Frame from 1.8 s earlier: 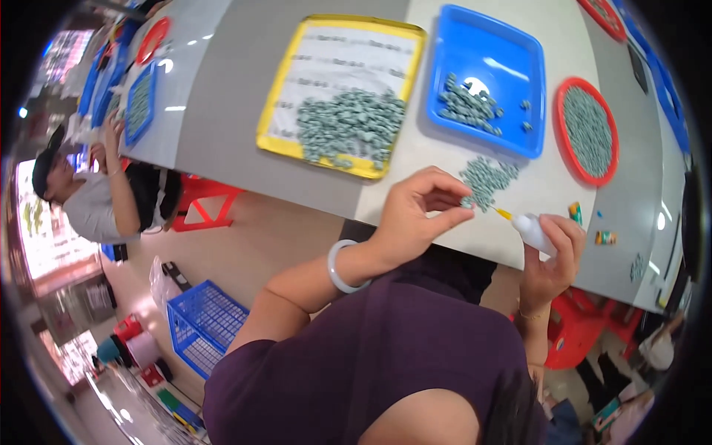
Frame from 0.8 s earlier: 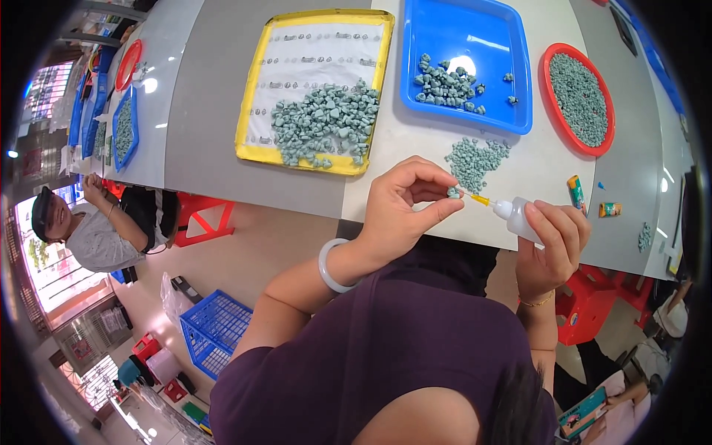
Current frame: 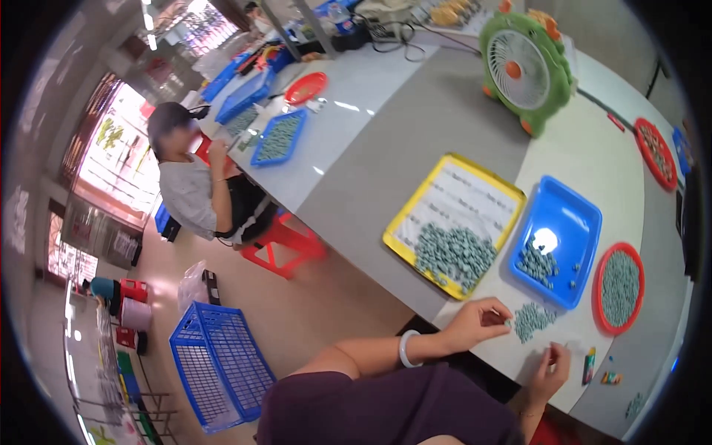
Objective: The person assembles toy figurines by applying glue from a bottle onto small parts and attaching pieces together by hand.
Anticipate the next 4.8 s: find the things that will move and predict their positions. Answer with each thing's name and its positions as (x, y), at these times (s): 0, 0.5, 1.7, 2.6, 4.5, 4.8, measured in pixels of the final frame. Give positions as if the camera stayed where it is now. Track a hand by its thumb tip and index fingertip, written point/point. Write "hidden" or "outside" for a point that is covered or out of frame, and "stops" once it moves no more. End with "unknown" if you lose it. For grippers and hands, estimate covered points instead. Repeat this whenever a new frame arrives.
gray-green figurine body: (508, 324) (507, 314) (508, 316) (510, 316) (505, 345) (513, 343)
left hand: (506, 332)/(508, 320) (505, 325)/(507, 312) (506, 326)/(508, 313) (508, 329)/(509, 315) (500, 347)/(511, 339) (505, 352)/(516, 341)
right hand: (553, 353)/(560, 347) (538, 332)/(539, 331) (543, 343)/(545, 343) (544, 341)/(547, 340) (507, 346)/(515, 339) (510, 347)/(521, 341)

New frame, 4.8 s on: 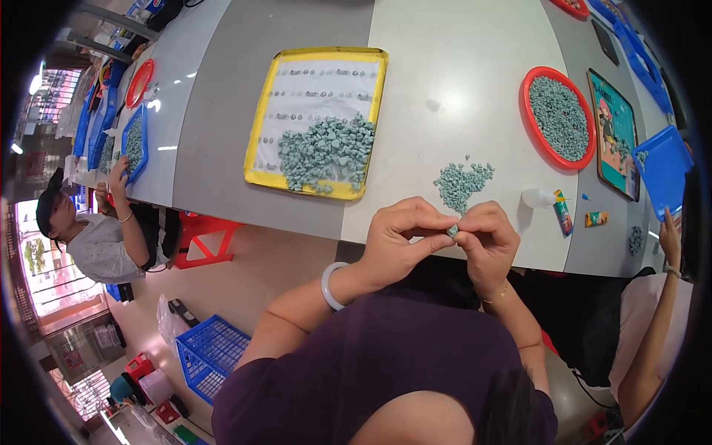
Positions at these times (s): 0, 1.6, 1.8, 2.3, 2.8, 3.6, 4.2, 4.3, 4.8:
left hand: (448, 244)/(455, 228) (259, 164)/(169, 147) (176, 151)/(85, 173) (235, 150)/(184, 136) (267, 169)/(219, 159) (270, 161)/(228, 148) unknown
right hand: (451, 237)/(462, 225) (580, 139)/(579, 121) (548, 124)/(543, 107) (581, 259)/(583, 241) unknown

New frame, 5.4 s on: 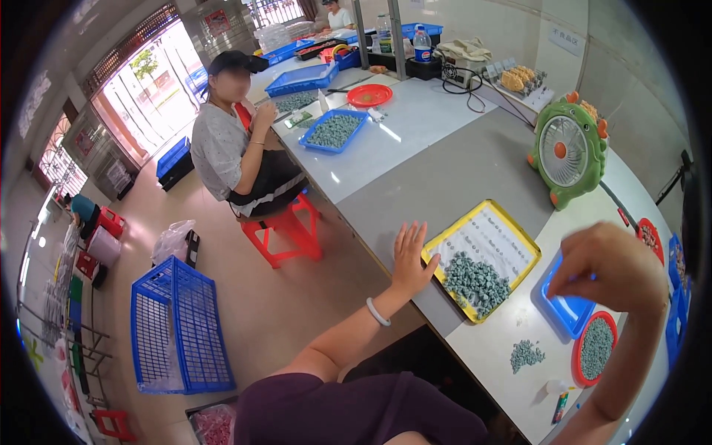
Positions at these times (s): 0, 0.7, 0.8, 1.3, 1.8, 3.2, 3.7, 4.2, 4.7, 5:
white glue bottle with yellow nozzle: (554, 387) (554, 387) (554, 387) (554, 387) (554, 387) (554, 387) (548, 384) (523, 393) stops
green and orange lighter: (560, 407) (560, 407) (560, 407) (560, 407) (560, 407) (567, 397) (570, 393) (551, 381) stops
right hand: (555, 280)/(544, 281) (503, 310)/(500, 314) (490, 364)/(499, 365) (490, 430)/(495, 428) (496, 412)/(496, 416) (563, 410)/(559, 412) (565, 394)/(570, 389) (558, 377)/(547, 384) stops

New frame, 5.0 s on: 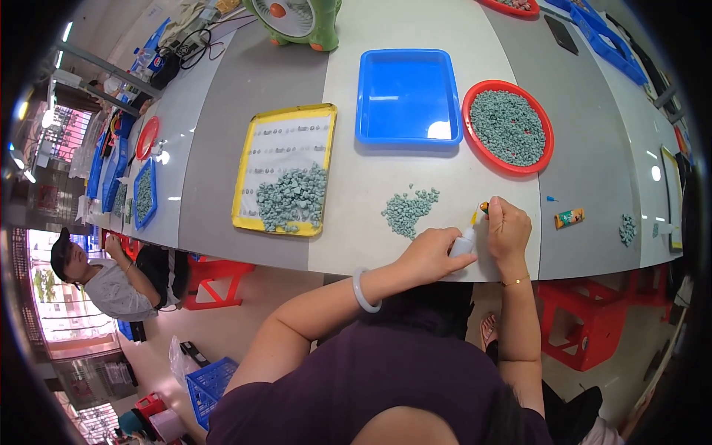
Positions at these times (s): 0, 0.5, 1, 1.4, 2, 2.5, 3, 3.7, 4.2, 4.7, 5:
white glue bottle with yellow nozzle: (464, 245) (464, 245) (467, 242) (479, 217) (505, 218) (503, 219) (474, 233) (448, 244) stops
green and orange lighter: (486, 207) (485, 207) (495, 204) (513, 205) stops
left hand: (474, 257)/(457, 250) (475, 256)/(458, 248) (476, 258)/(462, 248) (484, 234)/(471, 222) (338, 169)/(336, 165) (318, 172)/(319, 165) (391, 241)/(392, 228) (404, 247)/(396, 235) stops
right hand: (495, 198)/(493, 215) (492, 196)/(492, 215) (502, 196)/(496, 205) (510, 222)/(522, 197) (502, 218)/(501, 210) (496, 217)/(498, 209) (465, 238)/(469, 224) (459, 245)/(447, 230) stops

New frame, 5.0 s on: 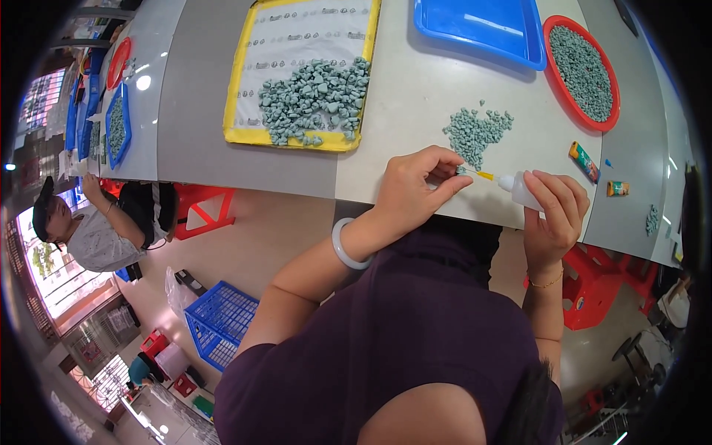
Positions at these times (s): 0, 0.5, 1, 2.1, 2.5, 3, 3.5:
white glue bottle with yellow nozzle: (525, 190) (539, 183) (525, 188) (568, 152) stops
tiny gray-green figurine piece: hidden hidden hidden hidden (496, 155) (495, 158) (468, 172)
right hand: (533, 192)/(529, 173) (536, 192)/(537, 169) (532, 194)/(529, 173) (506, 146)/(506, 139) (513, 165)/(512, 160) (504, 161)/(506, 159) (478, 182)/(479, 176)

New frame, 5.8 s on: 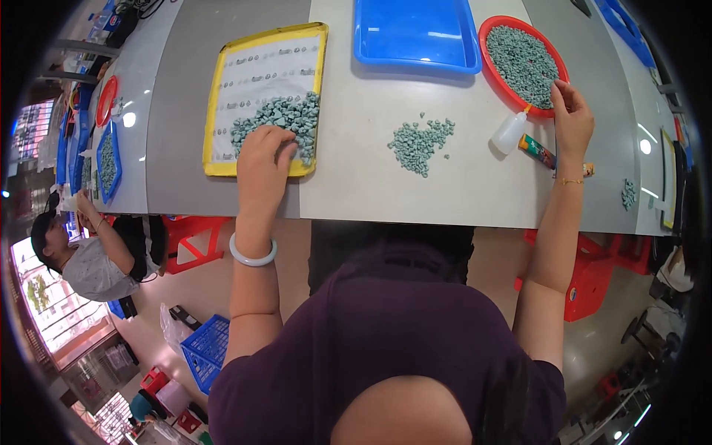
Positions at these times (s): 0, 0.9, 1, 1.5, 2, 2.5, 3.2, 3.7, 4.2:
white glue bottle with yellow nozzle: (510, 132) (483, 155) (479, 152) (485, 153) (462, 185) (458, 192) (454, 192) (464, 189) (506, 155)
gray-green figurine body: hidden (366, 163) (341, 144) (371, 161) (398, 178) (400, 183) (400, 184) (401, 183) (395, 177)
left hand: (289, 144)/(289, 136) (354, 165)/(362, 149) (340, 154)/(346, 138) (318, 141)/(321, 131) (404, 187)/(397, 171) (409, 189)/(397, 176) (409, 191)/(395, 180) (409, 192)/(397, 180) (400, 185)/(394, 172)
right hand: (555, 87)/(556, 83) (491, 160)/(492, 134) (483, 161)/(484, 134) (485, 162)/(488, 135) (461, 193)/(466, 171) (474, 194)/(466, 177) (472, 194)/(459, 180) (475, 193)/(469, 176) (518, 168)/(541, 165)

